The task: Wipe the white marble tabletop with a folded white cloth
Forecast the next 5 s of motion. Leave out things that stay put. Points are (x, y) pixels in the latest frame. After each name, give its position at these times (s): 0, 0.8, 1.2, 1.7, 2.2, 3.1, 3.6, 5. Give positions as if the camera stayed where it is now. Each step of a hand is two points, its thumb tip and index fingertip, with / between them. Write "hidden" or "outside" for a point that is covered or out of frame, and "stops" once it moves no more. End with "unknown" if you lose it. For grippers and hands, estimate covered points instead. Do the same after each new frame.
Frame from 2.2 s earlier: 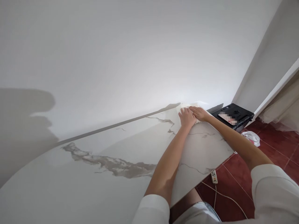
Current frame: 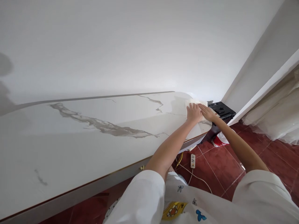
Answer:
folded white cloth: (196, 110) (161, 136) (68, 169) outside outside (50, 106) (57, 114) (45, 162)
left hand: (201, 110)/(198, 105) (163, 141)/(161, 129) (58, 180)/(66, 161) outside outside (41, 107)/(49, 104) (44, 116)/(54, 110) (32, 167)/(42, 152)
right hand: (201, 110)/(196, 106) (165, 137)/(158, 128) (63, 176)/(67, 165) outside outside (45, 105)/(45, 104) (51, 115)/(51, 111) (37, 164)/(35, 154)

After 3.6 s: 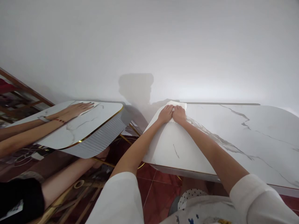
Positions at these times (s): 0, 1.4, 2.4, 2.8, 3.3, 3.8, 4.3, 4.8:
folded white cloth: (176, 110) (176, 138) (176, 106) (179, 104) (186, 106) (183, 117) (177, 135) (183, 144)
left hand: (172, 110)/(174, 107) (172, 139)/(174, 132) (174, 107)/(176, 105) (178, 105)/(179, 103) (184, 108)/(186, 105) (180, 119)/(183, 115) (173, 136)/(178, 127) (181, 148)/(184, 137)
right hand: (175, 110)/(174, 108) (175, 139)/(173, 132) (178, 106)/(175, 104) (182, 104)/(179, 102) (186, 108)/(186, 104) (182, 119)/(181, 115) (175, 136)/(174, 128) (183, 147)/(180, 138)

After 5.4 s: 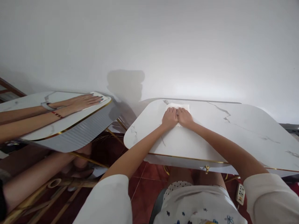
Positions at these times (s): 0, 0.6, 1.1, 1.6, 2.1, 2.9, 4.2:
folded white cloth: (178, 113) (177, 101) (184, 101) (185, 106) (180, 117) (188, 136) (189, 101)
left hand: (176, 114)/(179, 112) (176, 103)/(177, 102) (183, 102)/(184, 101) (185, 107)/(186, 104) (180, 120)/(183, 116) (189, 140)/(190, 132) (191, 102)/(192, 101)
right hand: (178, 114)/(176, 110) (178, 102)/(177, 99) (185, 102)/(184, 99) (186, 107)/(185, 103) (182, 119)/(180, 114) (192, 139)/(187, 130) (194, 101)/(191, 100)

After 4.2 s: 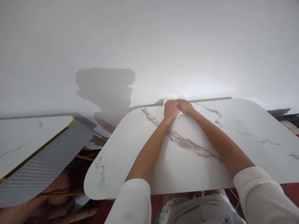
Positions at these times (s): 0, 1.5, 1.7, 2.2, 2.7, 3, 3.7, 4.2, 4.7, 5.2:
folded white cloth: (174, 105) (174, 157) (183, 162) (191, 128) (182, 108) (183, 104) (194, 106) (193, 117) (190, 140) (205, 154)
left hand: (176, 106)/(177, 104) (173, 165)/(177, 148) (183, 170)/(185, 152) (193, 132)/(194, 126) (184, 111)/(185, 108) (186, 106)/(186, 104) (196, 109)/(196, 105) (195, 121)/(195, 116) (191, 145)/(193, 135) (209, 162)/(208, 146)
right hand: (179, 103)/(176, 102) (178, 162)/(171, 148) (188, 168)/(180, 152) (195, 130)/(191, 123) (187, 109)/(183, 105) (188, 105)/(183, 101) (198, 107)/(194, 103) (198, 119)/(194, 113) (195, 144)/(190, 134) (212, 158)/(203, 145)

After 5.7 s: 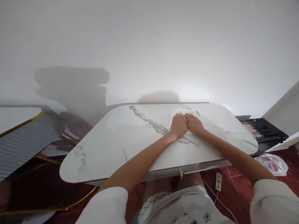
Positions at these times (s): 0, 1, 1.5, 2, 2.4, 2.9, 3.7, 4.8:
folded white cloth: (184, 120) (177, 106) (186, 109) (188, 122) (189, 135) (200, 140) (190, 110) (191, 106)
left hand: (185, 122)/(185, 117) (180, 106)/(179, 103) (188, 110)/(188, 107) (191, 124)/(191, 119) (191, 137)/(192, 129) (202, 144)/(203, 134) (193, 110)/(192, 108) (195, 106)/(194, 104)
right hand: (188, 120)/(184, 116) (181, 105)/(178, 103) (190, 109)/(187, 105) (192, 123)/(189, 117) (194, 136)/(190, 127) (205, 143)/(200, 133) (194, 110)/(191, 106) (195, 106)/(192, 103)

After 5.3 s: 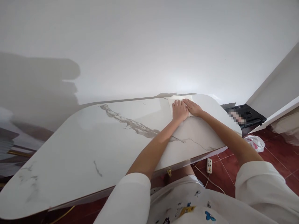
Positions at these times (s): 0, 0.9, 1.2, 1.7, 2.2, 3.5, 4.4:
folded white cloth: (181, 105) (188, 131) (195, 138) (194, 116) (181, 100) (193, 108) (204, 134)
left hand: (186, 106)/(184, 103) (193, 135)/(189, 124) (203, 142)/(197, 129) (199, 118)/(195, 110) (186, 101)/(183, 98) (198, 109)/(195, 106) (213, 138)/(207, 127)
right hand: (186, 106)/(182, 101) (193, 132)/(187, 123) (202, 139)/(194, 129) (198, 116)/(193, 110) (186, 100)/(181, 96) (198, 108)/(193, 104) (212, 135)/(204, 126)

